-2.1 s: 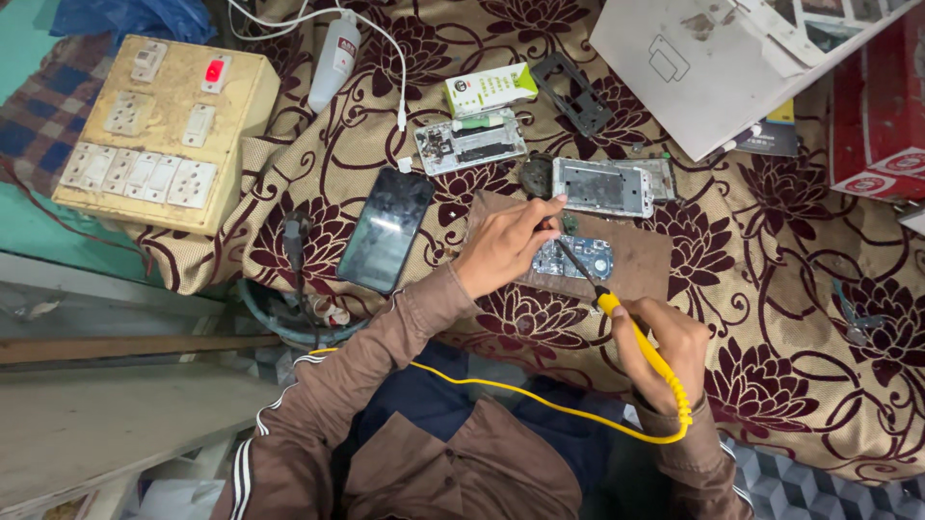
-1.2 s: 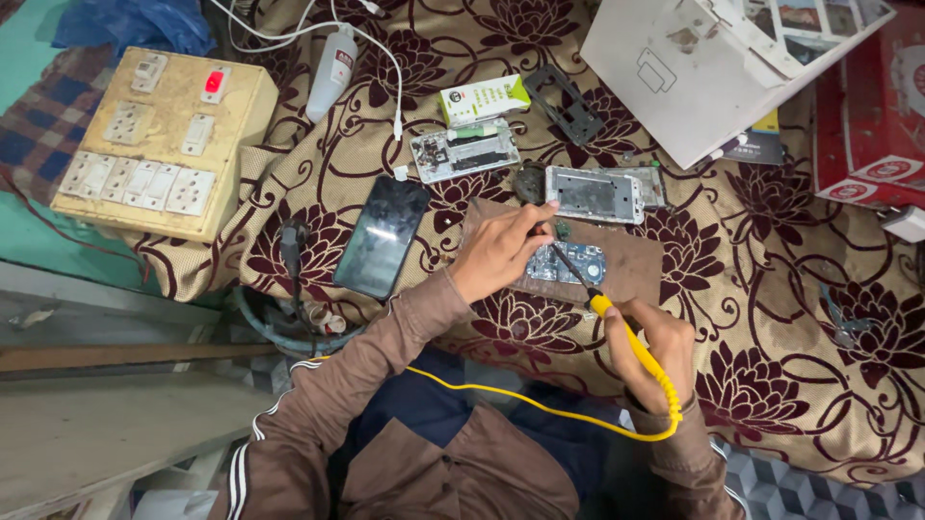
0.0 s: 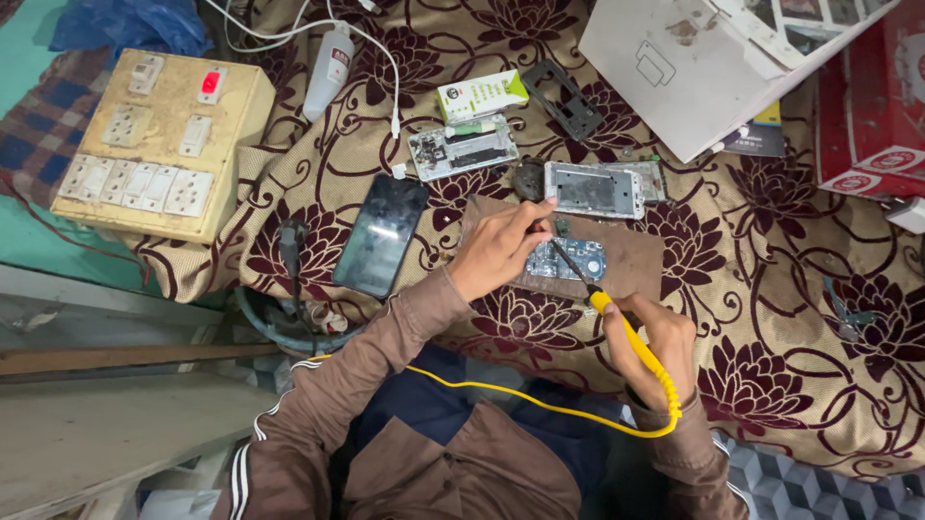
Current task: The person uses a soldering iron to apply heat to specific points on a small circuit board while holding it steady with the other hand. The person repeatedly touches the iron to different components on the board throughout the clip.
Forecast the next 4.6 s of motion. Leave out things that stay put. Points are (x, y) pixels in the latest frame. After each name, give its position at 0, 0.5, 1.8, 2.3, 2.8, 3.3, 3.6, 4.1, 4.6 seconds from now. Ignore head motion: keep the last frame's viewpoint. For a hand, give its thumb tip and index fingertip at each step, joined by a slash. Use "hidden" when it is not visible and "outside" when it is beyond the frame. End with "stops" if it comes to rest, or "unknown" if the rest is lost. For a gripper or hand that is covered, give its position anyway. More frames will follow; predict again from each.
right hand: (609, 312)/(612, 310) (603, 315)/(608, 309) (612, 320)/(619, 315) (607, 321)/(615, 317) (606, 323)/(614, 318) (606, 325)/(614, 320) (606, 324)/(614, 321) (604, 327)/(611, 320) (601, 329)/(609, 324)

